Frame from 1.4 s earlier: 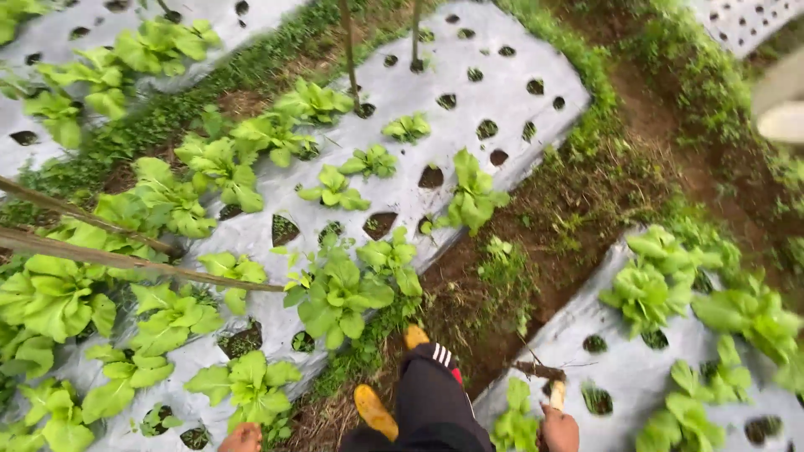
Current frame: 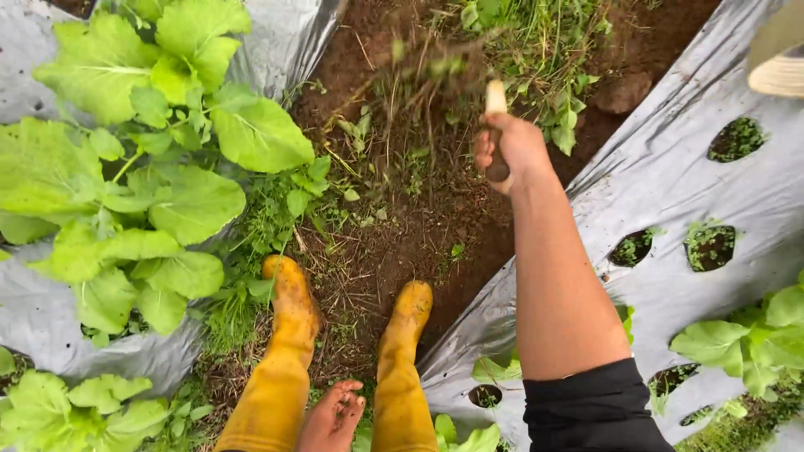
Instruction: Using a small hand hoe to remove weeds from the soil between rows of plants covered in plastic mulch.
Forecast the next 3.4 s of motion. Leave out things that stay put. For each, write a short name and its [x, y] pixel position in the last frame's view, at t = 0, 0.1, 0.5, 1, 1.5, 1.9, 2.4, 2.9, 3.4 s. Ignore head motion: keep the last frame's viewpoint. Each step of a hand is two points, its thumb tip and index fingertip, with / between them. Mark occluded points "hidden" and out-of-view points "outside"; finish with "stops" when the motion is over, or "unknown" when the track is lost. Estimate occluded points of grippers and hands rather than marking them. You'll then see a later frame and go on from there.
small hand hoe with pale wooden handle: [496, 94] [522, 85] [460, 247] [578, 99] [384, 285] [429, 161] [451, 217] [506, 50] [593, 24]
left hand: [361, 398]/[362, 388] [361, 396]/[362, 387] [378, 390]/[377, 381] [388, 375]/[387, 371] [370, 353]/[372, 350] [398, 340]/[402, 331] [423, 342]/[420, 335] [424, 337]/[421, 331] [425, 333]/[422, 328]
right hand: [489, 127]/[485, 128] [503, 125]/[506, 131] [465, 248]/[460, 254] [568, 129]/[557, 132] [396, 292]/[412, 282] [433, 166]/[461, 164] [479, 223]/[483, 214] [500, 69]/[528, 92] [587, 67]/[594, 69]

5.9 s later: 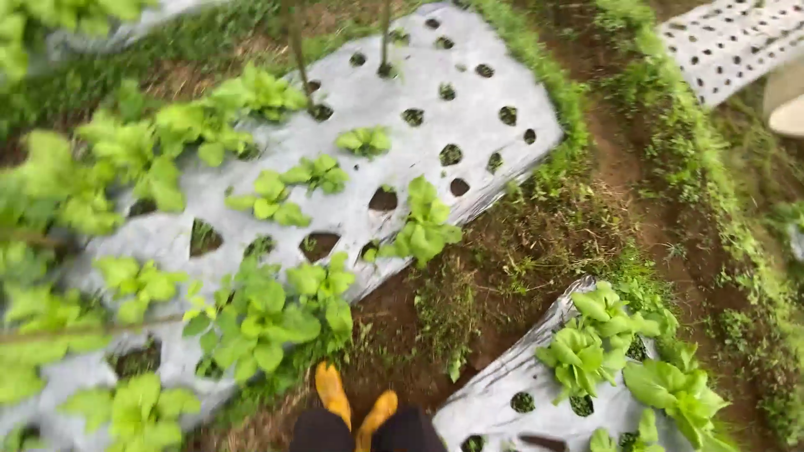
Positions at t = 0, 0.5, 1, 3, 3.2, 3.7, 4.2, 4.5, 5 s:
small hand hoe with pale wooden handle: hidden hidden [399, 284] [395, 331] [401, 339] [394, 336] [392, 332] [421, 349] [396, 342]

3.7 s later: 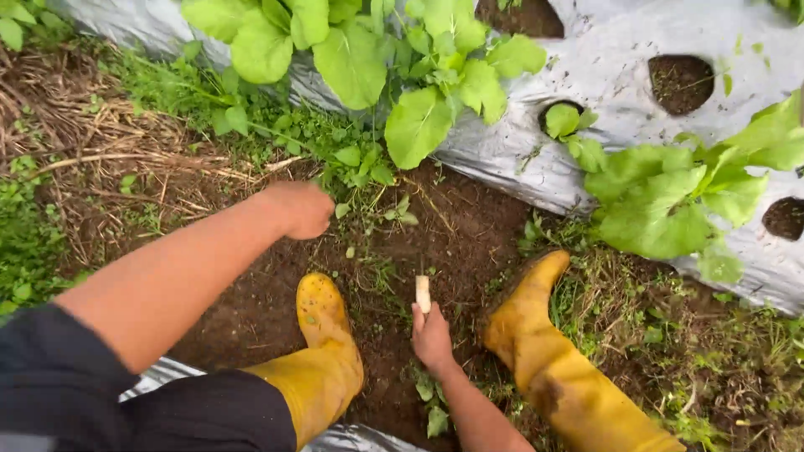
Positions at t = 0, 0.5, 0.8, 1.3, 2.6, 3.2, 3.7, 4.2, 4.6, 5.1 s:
small hand hoe with pale wooden handle: [422, 290] [427, 281] [432, 354] [414, 300] [455, 355] [423, 213] [441, 281] [402, 252] [382, 224] [424, 256]
left hand: [318, 225]/[308, 230] [317, 240]/[309, 239] [310, 236]/[301, 232] [297, 248]/[282, 254] [304, 248]/[295, 244] [308, 237]/[301, 233] stops
right hand: [416, 307]/[417, 317] [422, 293]/[424, 308] [427, 372]/[441, 384] [408, 317]/[423, 327] [447, 371]/[450, 387] [410, 224]/[413, 237] [440, 296]/[442, 304] [391, 268]/[400, 280] [374, 236]/[376, 248] [419, 274]/[423, 273]

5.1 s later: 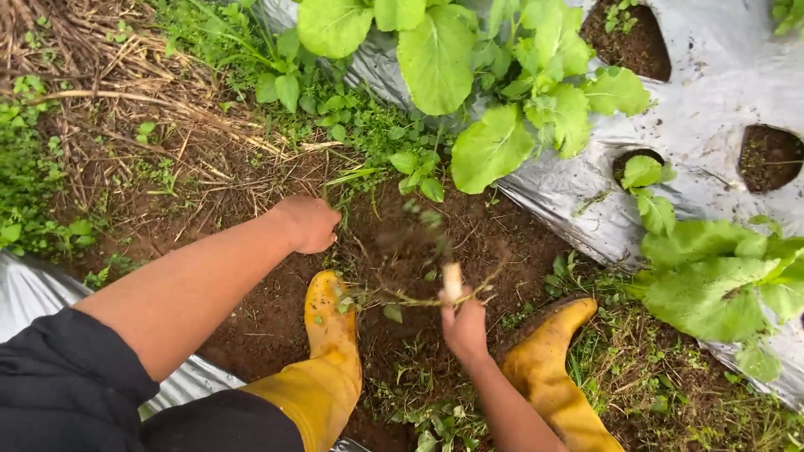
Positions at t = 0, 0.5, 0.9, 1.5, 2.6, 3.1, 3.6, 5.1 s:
small hand hoe with pale wooden handle: [452, 280] [445, 304] [537, 346] [532, 292] outside outside outside [364, 243]
left hand: [332, 239]/[333, 225] [323, 234]/[317, 225] [322, 233]/[320, 232] [334, 235]/[313, 238] [698, 386]/[728, 387] [689, 386]/[704, 361] [535, 410]/[561, 352] [301, 185]/[284, 196]
right hand: [444, 298]/[448, 297] [447, 325]/[451, 327] [562, 380]/[573, 371] [540, 335]/[554, 326] outside outside outside [369, 265]/[383, 257]

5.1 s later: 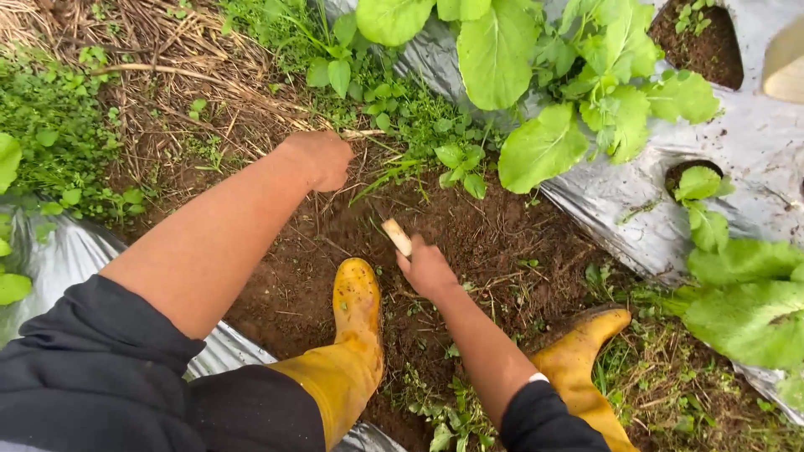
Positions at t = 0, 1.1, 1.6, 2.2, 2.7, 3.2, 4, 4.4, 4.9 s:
small hand hoe with pale wooden handle: [396, 235] [544, 327] [593, 334] [490, 268] [486, 212] [471, 195] [478, 206] [492, 222] [467, 242]
tuft of small green weeds: [421, 136] [421, 136] [421, 136] [421, 136] [421, 136] [433, 145] [430, 153] [437, 165] [416, 199]
left hand: [341, 173]/[324, 182] [346, 180]/[341, 183] [360, 183]/[352, 180] [435, 169]/[450, 149] [405, 166]/[411, 155] [411, 174]/[414, 167] [406, 186]/[410, 179] [419, 182]/[408, 186] [393, 225]/[373, 232]
right hand: [399, 256]/[413, 250] [549, 343]/[571, 350] [597, 363]/[606, 360] [477, 266]/[462, 268] [471, 212]/[465, 216] [471, 211]/[484, 218] [481, 214]/[489, 220] [477, 228]/[476, 239] [460, 249]/[456, 266]

